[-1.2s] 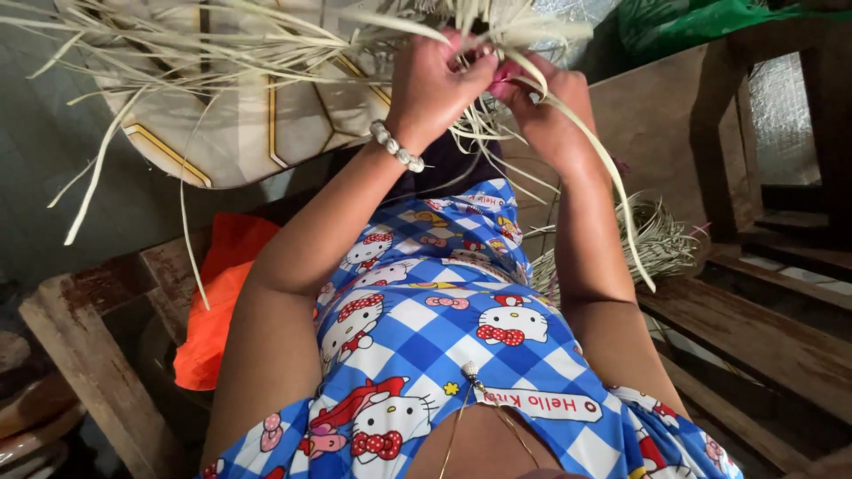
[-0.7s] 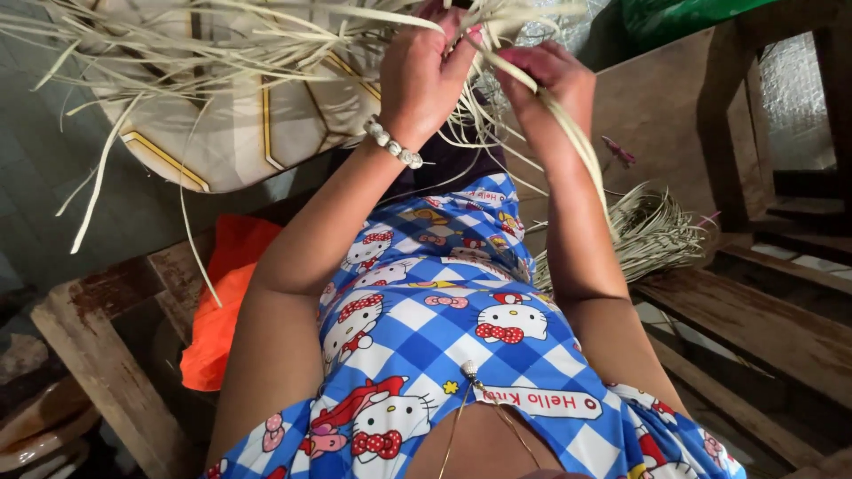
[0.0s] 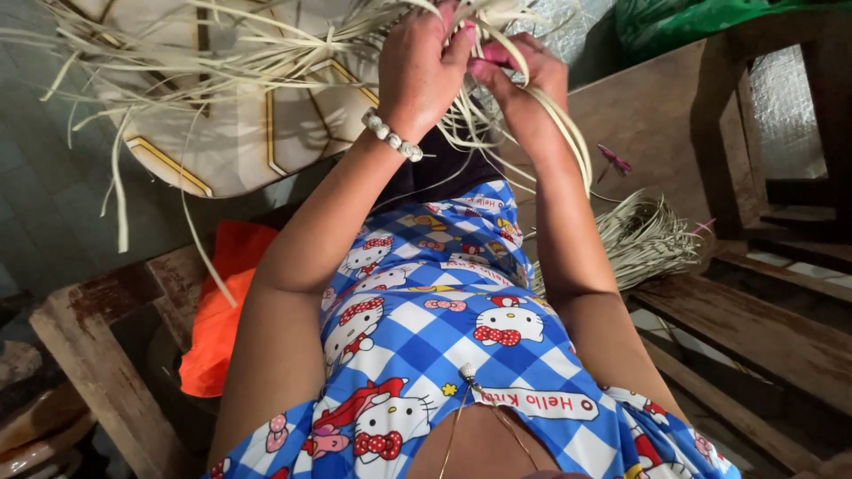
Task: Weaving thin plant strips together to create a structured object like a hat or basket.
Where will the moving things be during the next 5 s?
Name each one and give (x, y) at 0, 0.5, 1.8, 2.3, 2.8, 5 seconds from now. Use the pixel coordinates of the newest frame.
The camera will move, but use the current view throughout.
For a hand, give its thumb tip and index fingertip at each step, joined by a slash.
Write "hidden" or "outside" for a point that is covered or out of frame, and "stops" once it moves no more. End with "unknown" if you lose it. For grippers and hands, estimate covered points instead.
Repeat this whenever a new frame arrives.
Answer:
partly woven straw basket with loose strips: (477, 37) (491, 32) (489, 44) (496, 52) (495, 54) (461, 30)
left hand: (471, 32)/(465, 37) (486, 31)/(476, 28) (476, 31)/(473, 8) (492, 43)/(476, 37) (494, 50)/(480, 41) outside
right hand: (472, 65)/(480, 57) (505, 3)/(505, 8) (504, 17)/(497, 15) (490, 19)/(496, 12) unknown

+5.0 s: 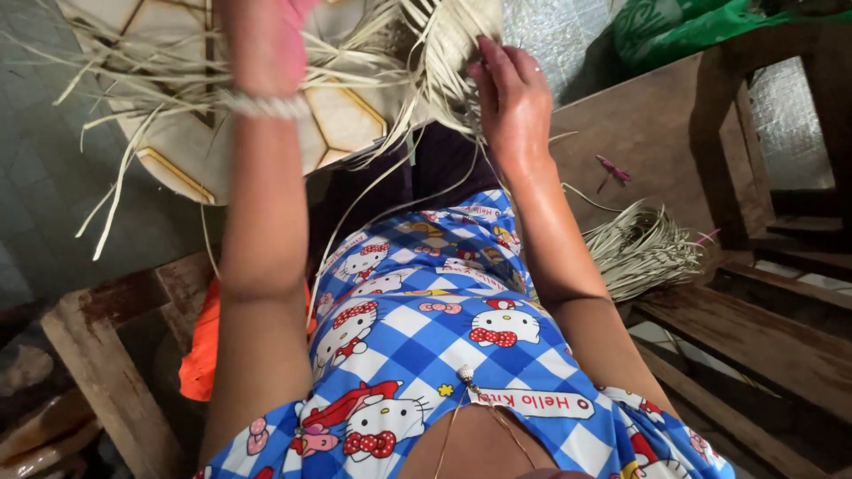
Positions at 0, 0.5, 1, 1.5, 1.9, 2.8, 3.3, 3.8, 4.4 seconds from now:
partly woven straw basket with loose strips: (455, 40) (458, 33) (452, 58) (458, 60) (453, 64) (446, 72) (443, 74) (439, 69) (429, 67)
left hand: outside (450, 27)/(443, 27) (453, 77)/(443, 38) (447, 76)/(437, 39) (433, 80)/(415, 72) (433, 79)/(431, 40) (432, 57)/(428, 39) (431, 52)/(418, 57) (414, 87)/(400, 95)
right hand: (475, 67)/(485, 40) (469, 84)/(467, 66) (450, 124)/(444, 92) (478, 71)/(493, 52) (473, 51)/(487, 48) (471, 54)/(483, 46) (429, 113)/(437, 108) (435, 93)/(458, 76) (443, 82)/(459, 59)

